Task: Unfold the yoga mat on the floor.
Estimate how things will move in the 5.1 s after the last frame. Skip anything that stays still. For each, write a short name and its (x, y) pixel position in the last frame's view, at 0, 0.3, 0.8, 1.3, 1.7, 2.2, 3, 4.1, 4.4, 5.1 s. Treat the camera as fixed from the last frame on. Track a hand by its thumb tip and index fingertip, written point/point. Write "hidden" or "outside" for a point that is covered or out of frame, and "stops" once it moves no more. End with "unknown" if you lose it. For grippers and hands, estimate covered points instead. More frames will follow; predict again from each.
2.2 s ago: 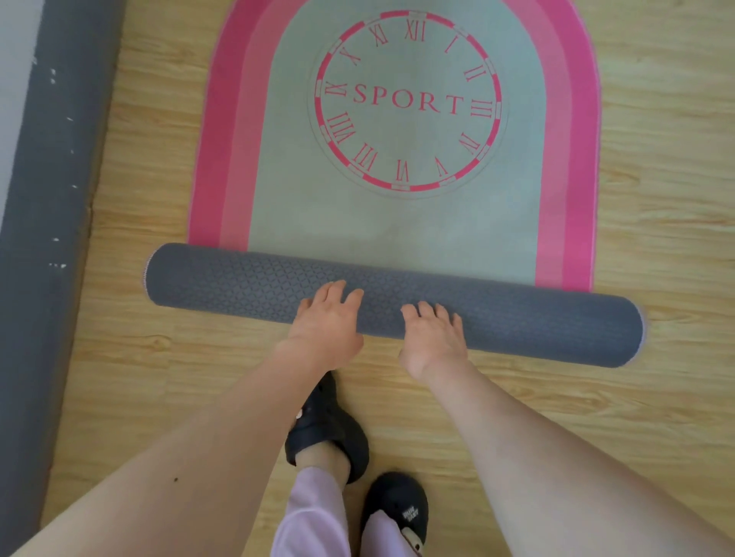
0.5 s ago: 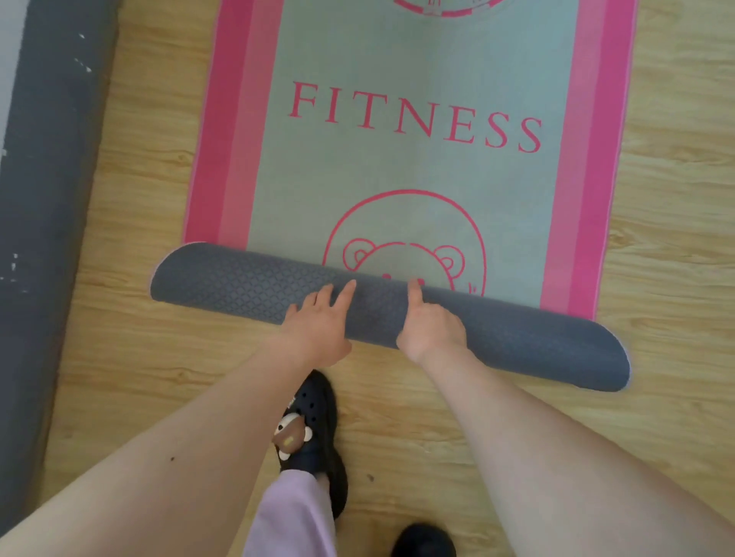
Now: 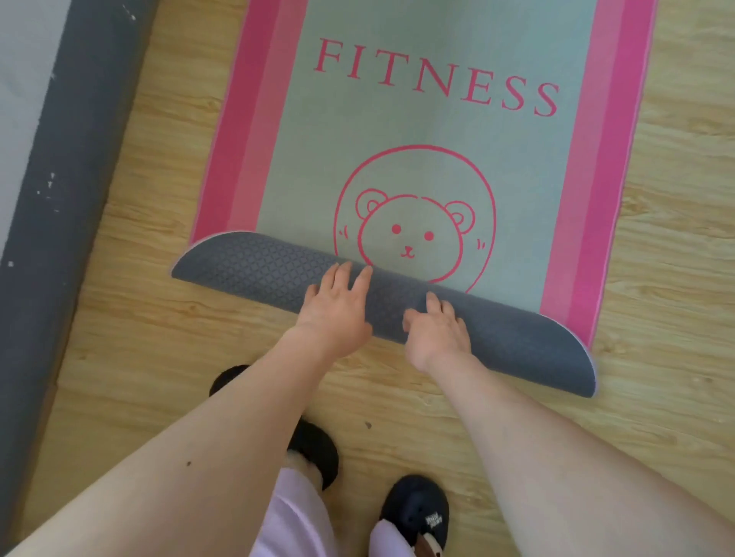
pink and grey yoga mat: (423, 144) (418, 168) (415, 197) (410, 212) (408, 228) (408, 220) (409, 219) (398, 228) (411, 93) (411, 93)
left hand: (368, 319)/(366, 260) (359, 348)/(363, 290) (352, 391)/(356, 337) (344, 395)/(350, 362) (320, 424)/(325, 413) (350, 377)/(359, 370) (344, 390)/(347, 385) (335, 431)/(359, 366) (337, 426)/(358, 355) (351, 352)/(358, 321)
right hand: (420, 338)/(406, 318) (402, 354)/(406, 300) (385, 346)/(397, 344) (375, 413)/(381, 382) (369, 425)/(357, 414) (387, 380)/(376, 367) (384, 412)/(371, 387) (370, 435)/(371, 382) (370, 432)/(378, 360) (394, 336)/(408, 300)

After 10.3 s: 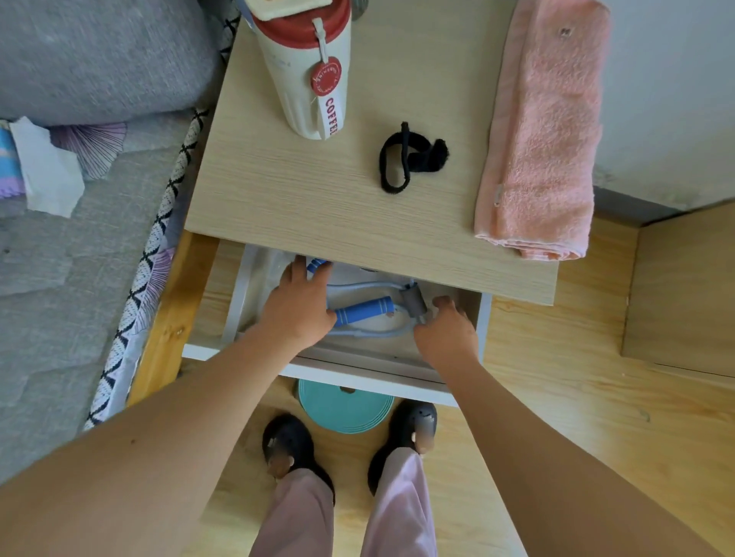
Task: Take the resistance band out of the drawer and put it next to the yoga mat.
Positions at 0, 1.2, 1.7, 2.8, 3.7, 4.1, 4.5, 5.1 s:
blue figure-eight resistance band: (373, 304) (416, 281) (571, 350) hidden outside outside outside outside
left hand: (332, 309)/(328, 257) (280, 298)/(273, 297) (507, 359)/(458, 375) unknown
right hand: (424, 327)/(431, 303) (527, 321)/(513, 353) (530, 467)/(535, 452) outside outside outside outside outside

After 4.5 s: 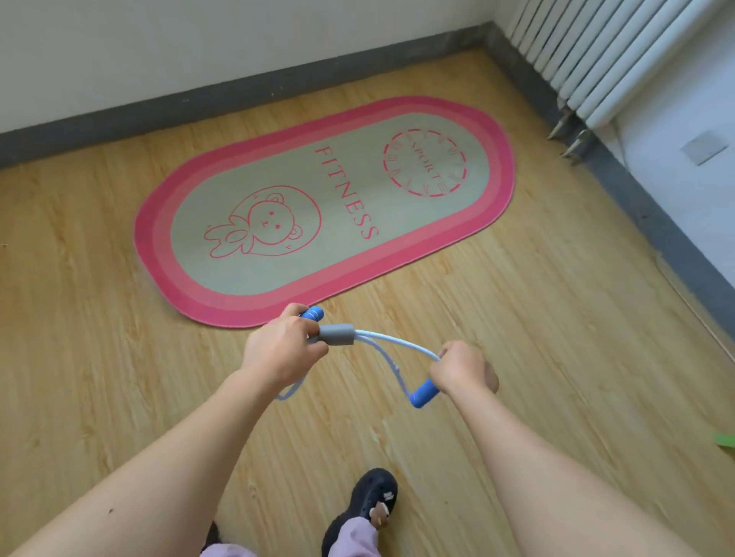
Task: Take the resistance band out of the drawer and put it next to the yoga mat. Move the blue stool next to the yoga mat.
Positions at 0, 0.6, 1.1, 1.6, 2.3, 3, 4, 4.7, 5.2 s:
blue figure-eight resistance band: (340, 335) (430, 270) (423, 247) (420, 274) (414, 301) (406, 281) hidden hidden hidden
left hand: (317, 341)/(317, 344) (380, 257)/(387, 263) (367, 261)/(375, 245) (388, 299)/(377, 283) (380, 330)/(368, 316) (376, 288)/(350, 268) outside outside outside
right hand: (440, 368)/(436, 363) (490, 266)/(496, 276) (485, 235)/(481, 216) (471, 274)/(461, 262) (457, 298)/(450, 286) (407, 253)/(389, 251) outside outside outside

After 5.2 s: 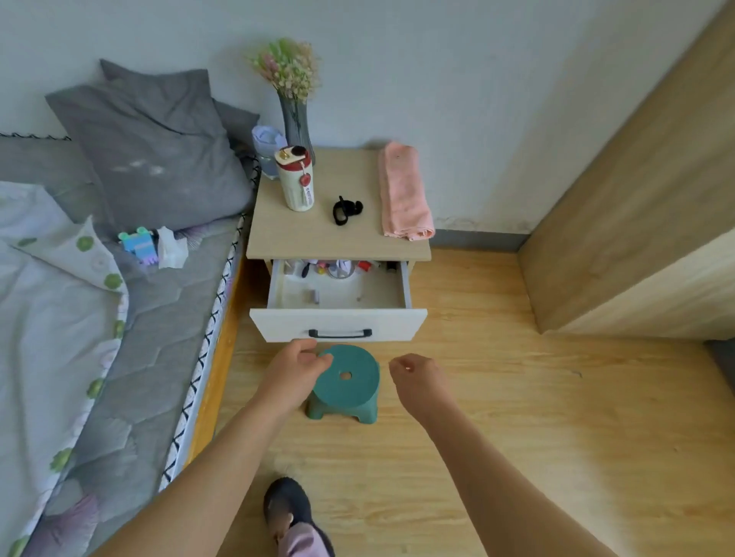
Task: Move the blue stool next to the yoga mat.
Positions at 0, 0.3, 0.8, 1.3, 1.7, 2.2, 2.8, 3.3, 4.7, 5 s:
white drawer with black handle: (339, 304) (341, 305) (343, 311) (341, 279) stops
small teal-blue stool: (346, 381) (346, 381) (346, 381) (346, 381) (346, 381) (346, 381) (349, 377) (393, 364) outside outside
left hand: (330, 350)/(319, 338) (317, 305)/(304, 311) (308, 308)/(305, 310) (308, 271)/(301, 264) (313, 282)/(310, 279) (328, 339)/(314, 341) (340, 342)/(324, 345) (382, 323)/(369, 311) outside outside
right hand: (395, 360)/(386, 362) (373, 327)/(367, 326) (366, 317)/(365, 318) (368, 283)/(370, 271) (364, 303)/(366, 287) (366, 359)/(381, 353) (364, 357)/(380, 363) (419, 349)/(429, 357) outside outside

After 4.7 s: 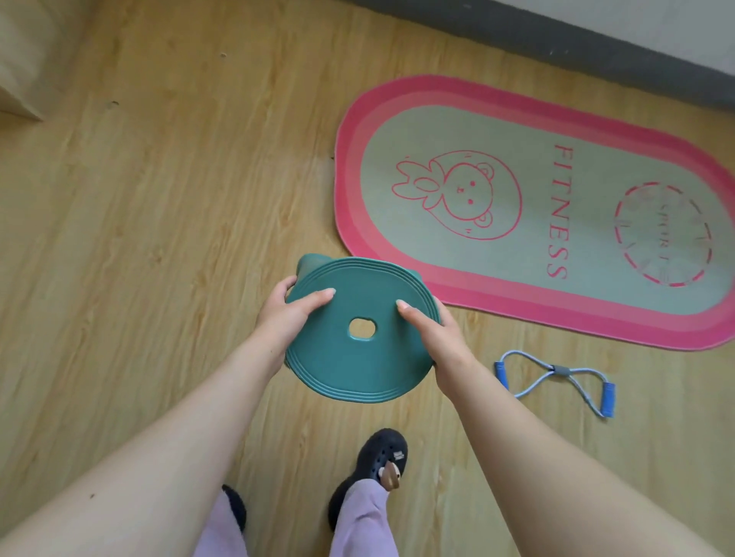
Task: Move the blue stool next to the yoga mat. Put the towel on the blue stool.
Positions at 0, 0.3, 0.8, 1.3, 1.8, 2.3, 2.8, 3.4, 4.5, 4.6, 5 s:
small teal-blue stool: (362, 328) (384, 344) (387, 357) (391, 356) (383, 360) (383, 360) hidden hidden hidden hidden hidden
left hand: (330, 288)/(298, 274) (375, 308)/(349, 298) (379, 324)/(358, 313) (374, 318)/(350, 298) (275, 272)/(256, 242) outside outside outside outside outside outside
right hand: (396, 303)/(412, 291) (420, 321)/(435, 315) (415, 331)/(429, 331) (421, 318)/(436, 307) (313, 257)/(312, 243) outside outside outside outside outside outside

